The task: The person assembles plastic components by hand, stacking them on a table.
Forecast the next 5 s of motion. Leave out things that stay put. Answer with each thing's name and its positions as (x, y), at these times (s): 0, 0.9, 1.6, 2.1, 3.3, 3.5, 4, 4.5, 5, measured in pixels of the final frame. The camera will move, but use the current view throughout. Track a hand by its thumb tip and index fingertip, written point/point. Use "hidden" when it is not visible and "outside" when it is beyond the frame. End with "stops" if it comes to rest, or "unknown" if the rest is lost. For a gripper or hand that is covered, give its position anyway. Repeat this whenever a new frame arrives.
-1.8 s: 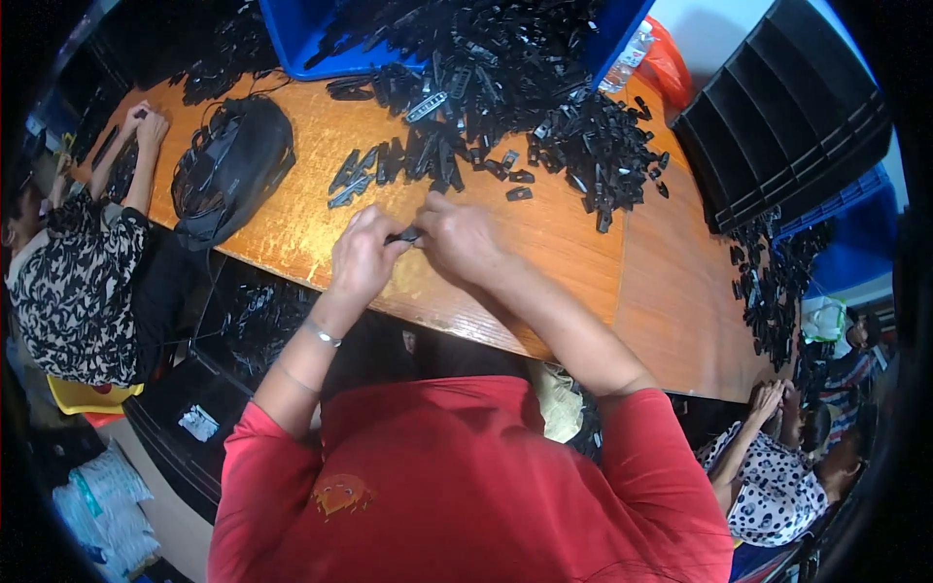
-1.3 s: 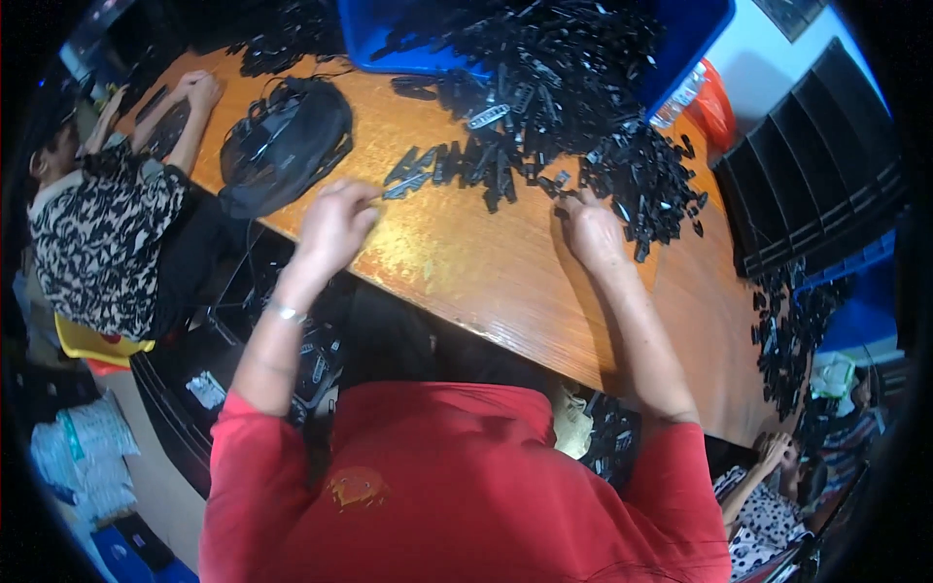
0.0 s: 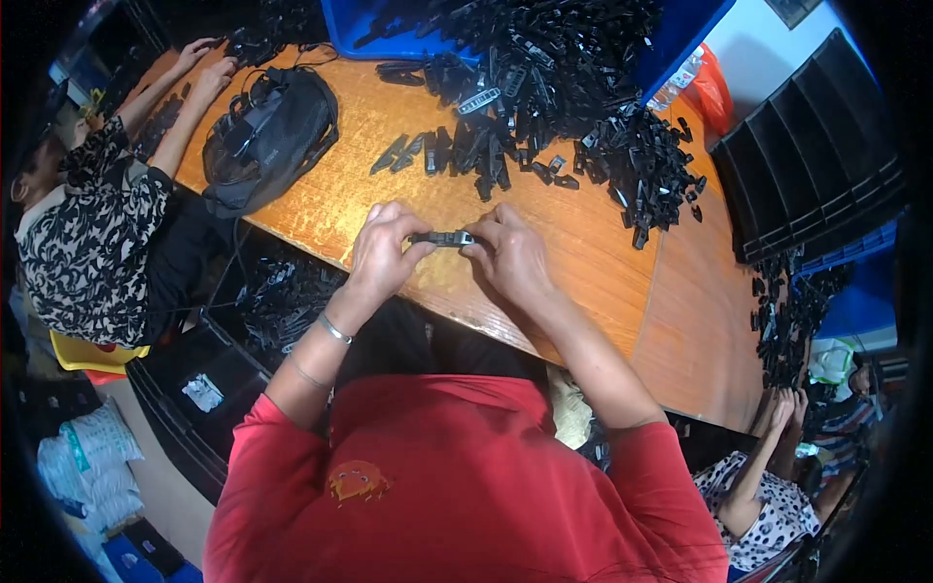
long black plastic clip body: (432, 238) (278, 285) hidden hidden hidden hidden hidden hidden hidden
long black plastic clip body: (389, 153) (389, 153) (385, 170) (426, 235) hidden hidden hidden hidden hidden
small black plastic clip lever: (566, 182) (534, 169) (498, 212) (467, 249) hidden hidden hidden hidden hidden
long black plastic clip body: (410, 150) (410, 150) (410, 150) (410, 150) (410, 150) (416, 172) (431, 228) (414, 254) (416, 254)
small black plastic clip lever: hidden hidden (566, 184) (566, 184) (562, 184) (552, 195) (521, 228) (452, 239) (448, 239)
left hand: (426, 249)/(424, 233) (275, 300)/(274, 285) (383, 181)/(390, 158) (407, 246)/(416, 229) (380, 187)/(393, 163) (409, 164)/(416, 150) (423, 234)/(426, 221) (416, 217)/(419, 214) (416, 273)/(409, 253)
right hand: (467, 247)/(470, 232) (536, 175)/(536, 167) (490, 255)/(499, 247) (472, 261)/(477, 247) (565, 195)/(563, 176) (558, 211)/(552, 195) (531, 240)/(531, 230) (453, 251)/(456, 232) (452, 251)/(455, 234)

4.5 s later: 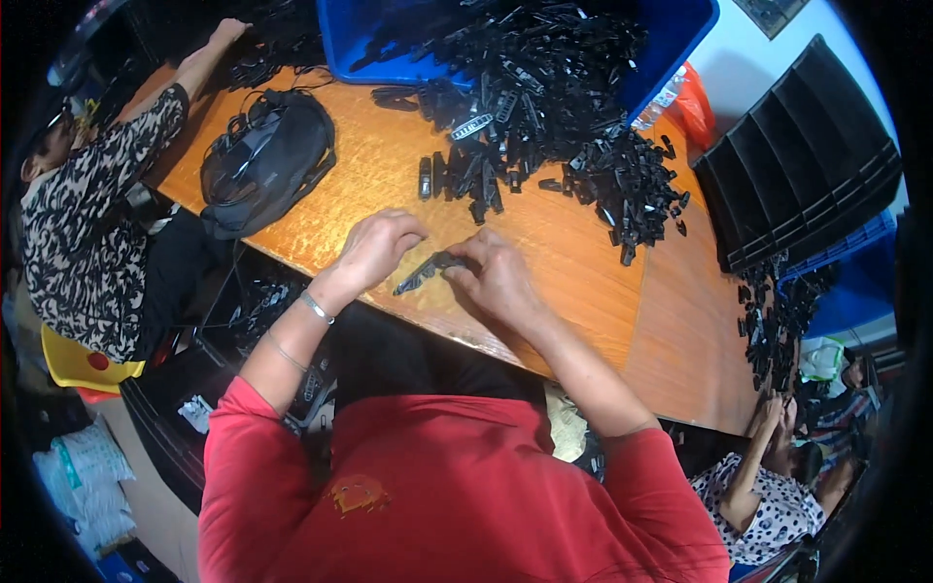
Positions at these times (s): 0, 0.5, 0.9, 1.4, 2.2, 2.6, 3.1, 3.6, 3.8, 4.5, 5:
long black plastic clip body: (417, 275) (420, 275) (415, 252) (408, 255) (287, 288) hidden hidden hidden hidden hidden hidden
small black plastic clip lever: (452, 261) (448, 260) (440, 252) (437, 244) hidden hidden hidden hidden hidden hidden hidden
long black plastic clip body: (424, 178) (424, 178) (424, 178) (424, 178) (424, 178) (431, 181) (427, 227) (411, 250) (420, 250) (435, 263) (432, 258)
small black plastic clip lever: (550, 184) (550, 184) (550, 184) (550, 184) (550, 184) (524, 218) (484, 271) (445, 245) (454, 248) (465, 265) hidden
left hand: (416, 240)/(419, 236) (417, 294)/(410, 274) (404, 262)/(406, 242) (406, 267)/(401, 253) (283, 300)/(284, 283) (427, 193)/(429, 173) (418, 237)/(411, 228) (408, 260)/(403, 245) (416, 263)/(412, 238) (420, 271)/(419, 255) (432, 270)/(429, 258)
right hand: (452, 272)/(455, 254) (452, 272)/(454, 256) (447, 267)/(448, 249) (441, 255)/(441, 239) (523, 215)/(523, 209) (554, 193)/(550, 181) (488, 277)/(496, 267) (445, 255)/(449, 240) (457, 259)/(462, 244) (462, 278)/(468, 260) (443, 264)/(444, 254)

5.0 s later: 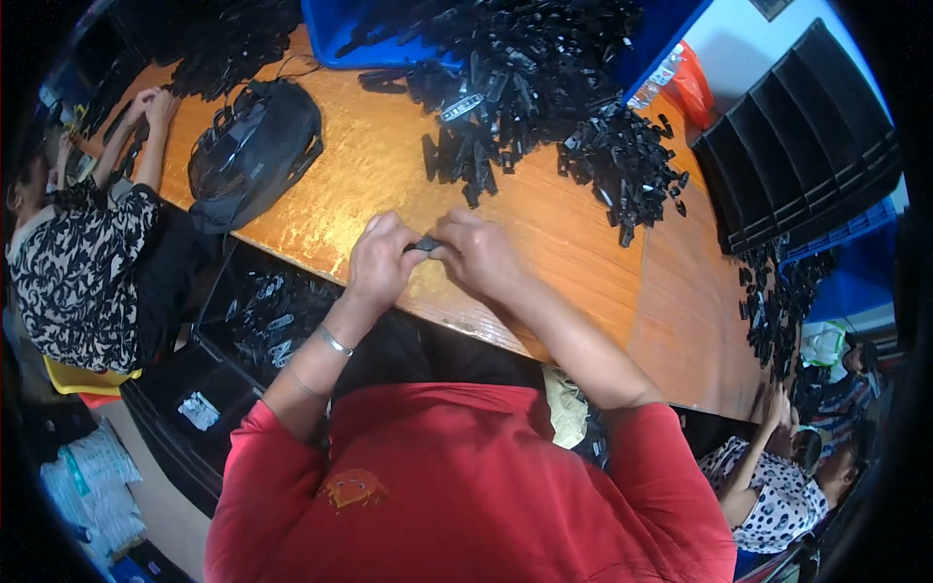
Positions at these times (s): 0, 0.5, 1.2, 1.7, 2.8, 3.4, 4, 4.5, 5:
long black plastic clip body: hidden hidden hidden hidden (444, 257) (436, 270) (427, 267) hidden hidden
small black plastic clip lever: hidden hidden hidden (530, 240) hidden (470, 273) hidden hidden hidden
long black plastic clip body: hidden hidden hidden hidden (473, 219) (473, 219) (473, 219) (473, 219) (457, 249)
small black plastic clip lever: hidden hidden (557, 208) (554, 216) (554, 216) (554, 216) (554, 216) (548, 210) (528, 238)
long black plastic clip body: hidden hidden (457, 172) (456, 182) (451, 190) stops
left hand: (422, 258)/(419, 245) (301, 251)/(305, 231) (449, 215)/(462, 187) (452, 218)/(456, 194) (436, 272)/(441, 259) (430, 279)/(427, 265) (423, 280)/(417, 271) (433, 254)/(432, 226) (435, 261)/(441, 245)
right hand: (433, 251)/(434, 241) (560, 229)/(558, 226) (556, 231)/(553, 223) (537, 245)/(533, 236) (509, 279)/(512, 277) (471, 284)/(475, 266) (444, 278)/(443, 265) (545, 217)/(549, 207) (507, 278)/(511, 262)

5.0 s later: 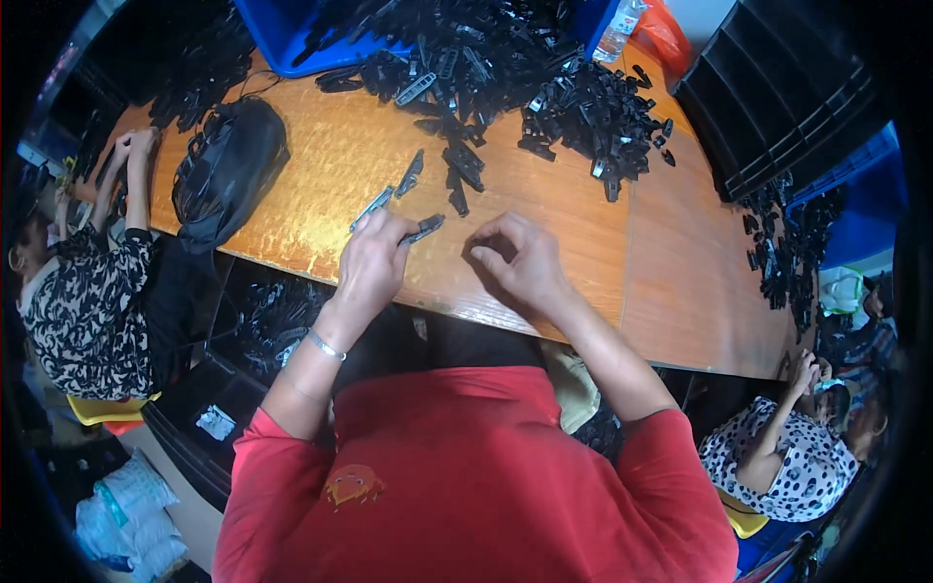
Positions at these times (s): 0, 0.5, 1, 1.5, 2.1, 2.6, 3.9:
long black plastic clip body: (423, 229) (423, 240) (435, 248) (425, 249) (343, 284) hidden hidden
small black plastic clip lever: (499, 207) (476, 244) (476, 250) (452, 242) hidden hidden hidden
long black plastic clip body: (456, 192) (456, 192) (456, 192) (456, 192) (456, 192) (458, 201) (444, 220)
left hand: (405, 244)/(408, 227) (415, 261)/(414, 237) (421, 254)/(426, 239) (421, 259)/(415, 248) (329, 298)/(329, 282) (452, 202)/(464, 191) (439, 211)/(440, 205)
right hand: (481, 252)/(482, 234) (482, 257)/(485, 241) (480, 262)/(485, 246) (455, 255)/(456, 236) (468, 237)/(469, 227) (526, 150)/(528, 143) (510, 213)/(521, 191)

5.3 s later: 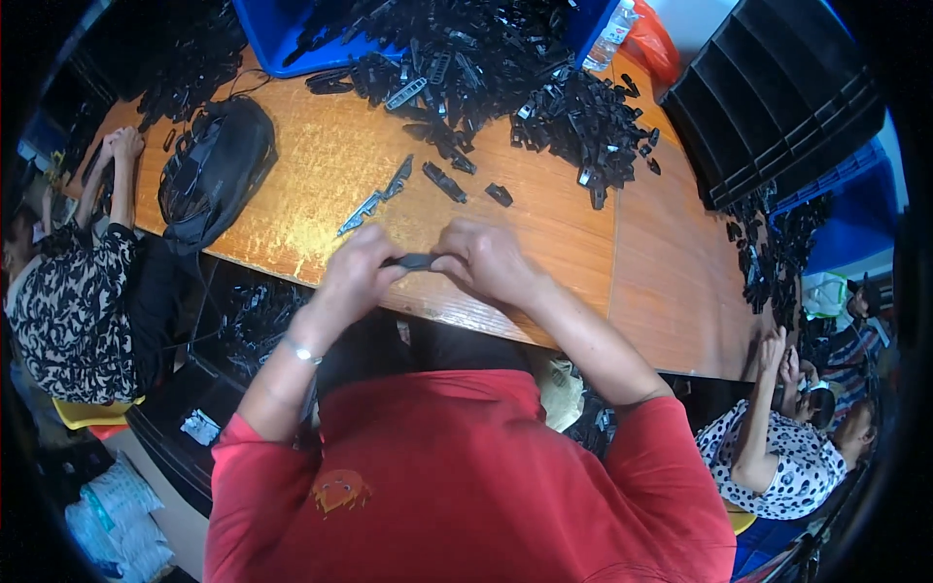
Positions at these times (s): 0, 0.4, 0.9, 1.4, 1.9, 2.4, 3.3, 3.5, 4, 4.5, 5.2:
long black plastic clip body: (360, 213) (360, 213) (407, 244) (392, 239) (392, 236) (390, 237) hidden hidden hidden hidden hidden
small black plastic clip lever: (499, 194) (479, 204) (453, 218) (425, 233) (422, 229) hidden hidden hidden hidden hidden hidden
long black plastic clip body: (398, 178) (398, 178) (398, 178) (398, 178) (398, 178) (398, 178) (412, 182) (420, 199) (449, 238) (447, 221) (437, 238)
small black plastic clip lever: hidden hidden hidden hidden hidden hidden hidden hidden (507, 218) (498, 224) (493, 240)
left hand: (393, 271)/(391, 257) (341, 233)/(336, 213) (403, 252)/(408, 234) (390, 252)/(384, 238) (390, 250)/(385, 241) (395, 248)/(389, 238) (423, 202)/(413, 179) (431, 213)/(419, 199) (443, 246)/(445, 229) (445, 234)/(447, 218) (443, 245)/(441, 225)
right hand: (445, 261)/(447, 248) (503, 206)/(498, 189) (499, 234)/(496, 221) (424, 245)/(426, 228) (427, 244)/(424, 224) (415, 244)/(411, 229) (502, 146)/(511, 144) (510, 177)/(516, 178) (507, 231)/(510, 213) (500, 241)/(503, 219) (486, 250)/(492, 233)

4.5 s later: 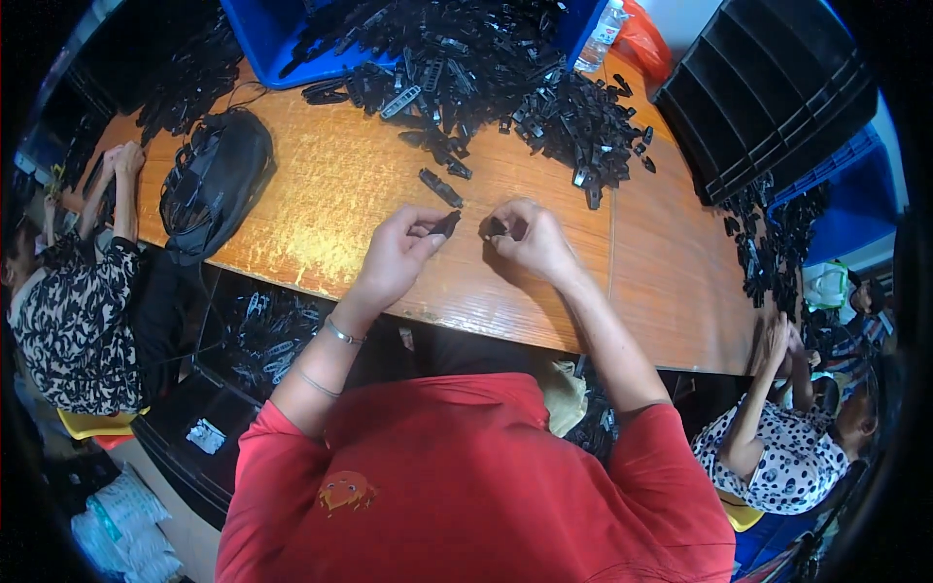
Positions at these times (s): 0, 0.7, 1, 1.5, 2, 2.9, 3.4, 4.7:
long black plastic clip body: (442, 226) (435, 243) (433, 243) (422, 245) (415, 261) hidden hidden hidden
small black plastic clip lever: (493, 227) (489, 243) (500, 251) (454, 241) hidden hidden hidden hidden
long black plastic clip body: (440, 188) (440, 188) (440, 188) (440, 188) (440, 188) (446, 191) (436, 210) (443, 229)
small black plastic clip lever: hidden hidden hidden hidden hidden (532, 198) (501, 207) (469, 225)
left hand: (441, 239)/(442, 223) (439, 250)/(437, 229) (423, 252)/(424, 235) (419, 255)/(414, 243) (401, 268)/(393, 258) (437, 199)/(444, 178) (424, 209)/(430, 200) (431, 236)/(429, 228)
right hand: (496, 243)/(498, 222) (482, 253)/(488, 236) (500, 262)/(505, 248) (458, 252)/(459, 238) (441, 270)/(445, 256) (542, 218)/(539, 199) (501, 218)/(507, 202) (473, 236)/(471, 220)

